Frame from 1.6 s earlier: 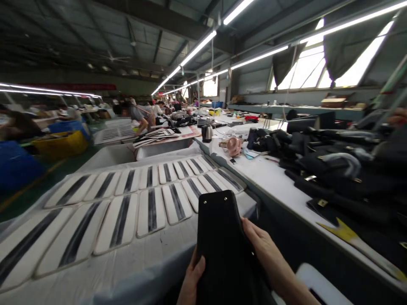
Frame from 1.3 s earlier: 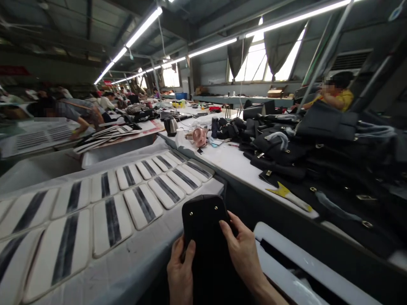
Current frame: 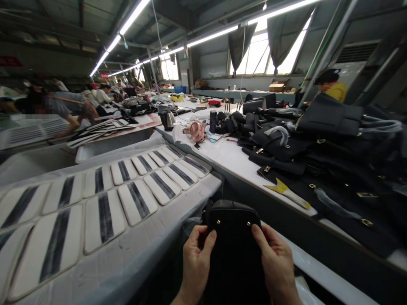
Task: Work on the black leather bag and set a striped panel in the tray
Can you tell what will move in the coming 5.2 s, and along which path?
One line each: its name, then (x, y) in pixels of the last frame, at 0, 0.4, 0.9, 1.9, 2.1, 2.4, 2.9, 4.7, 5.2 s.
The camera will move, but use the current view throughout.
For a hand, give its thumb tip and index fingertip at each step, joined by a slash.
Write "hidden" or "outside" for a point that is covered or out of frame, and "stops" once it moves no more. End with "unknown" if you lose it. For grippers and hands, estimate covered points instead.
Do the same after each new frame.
black leather bag with studded base: (234, 256) (225, 255) (218, 258) (210, 256) (207, 256) (203, 268) (182, 269) (223, 261) (222, 272)
left hand: (214, 232)/(214, 234) (242, 221)/(251, 207) (246, 217)/(252, 221) (228, 218)/(229, 222) (230, 226)/(230, 225) (227, 232)/(224, 228) (146, 202)/(145, 205) (204, 231)/(202, 224) (200, 231)/(198, 240)
right hand: (253, 227)/(252, 235) (244, 232)/(243, 244) (238, 231)/(235, 239) (226, 231)/(226, 237) (226, 232)/(226, 240) (220, 238)/(219, 245) (263, 276)/(252, 257) (246, 227)/(241, 223) (242, 229)/(240, 232)

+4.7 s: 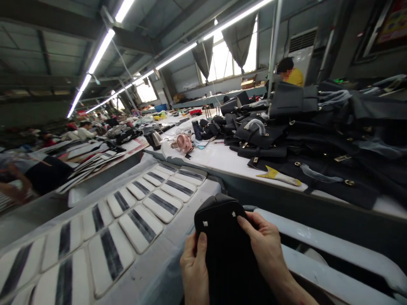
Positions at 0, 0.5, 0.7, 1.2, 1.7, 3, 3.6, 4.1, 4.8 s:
black leather bag with studded base: (226, 254) (228, 265) (220, 269) (220, 260) (220, 265) (212, 256) (219, 256) (212, 260) (218, 259)
left hand: (204, 232)/(202, 227) (200, 233)/(201, 244) (198, 232)/(198, 242) (199, 228)/(197, 238) unknown
right hand: (238, 216)/(235, 214) (237, 219)/(238, 224) (233, 219)/(233, 227) (232, 233)/(233, 234) (230, 232)/(232, 232) (230, 241)/(232, 245) (236, 237)/(237, 216) (221, 230)/(219, 237) (236, 267)/(228, 278)

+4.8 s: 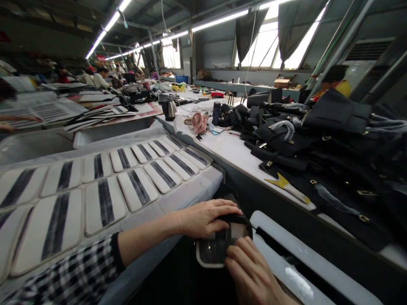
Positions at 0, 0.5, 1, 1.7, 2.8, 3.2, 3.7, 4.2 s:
black leather bag with studded base: (219, 250) (230, 260) (235, 267) (235, 254) (233, 239) (227, 245) (228, 244) (225, 242)
left hand: (228, 228)/(245, 215) (232, 233)/(251, 221) (238, 233)/(257, 223) (235, 245)/(243, 212) (220, 205)/(225, 198) (209, 221)/(210, 221) (209, 218)/(208, 223) (205, 212)/(203, 218)
right hand: (238, 265)/(226, 270) (240, 292)/outside (251, 299)/outside (253, 245)/(259, 256) (255, 236)/(251, 245) (251, 232)/(249, 238) (251, 219)/(249, 226) (251, 222)/(248, 234)

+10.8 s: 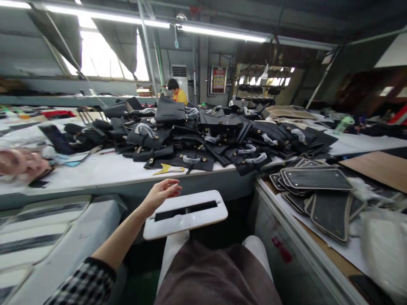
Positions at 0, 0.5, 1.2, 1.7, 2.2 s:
left hand: (180, 185)/(180, 183) (127, 206)/(133, 206) (166, 173)/(167, 171) (179, 170)/(180, 161) (169, 170)/(169, 166)

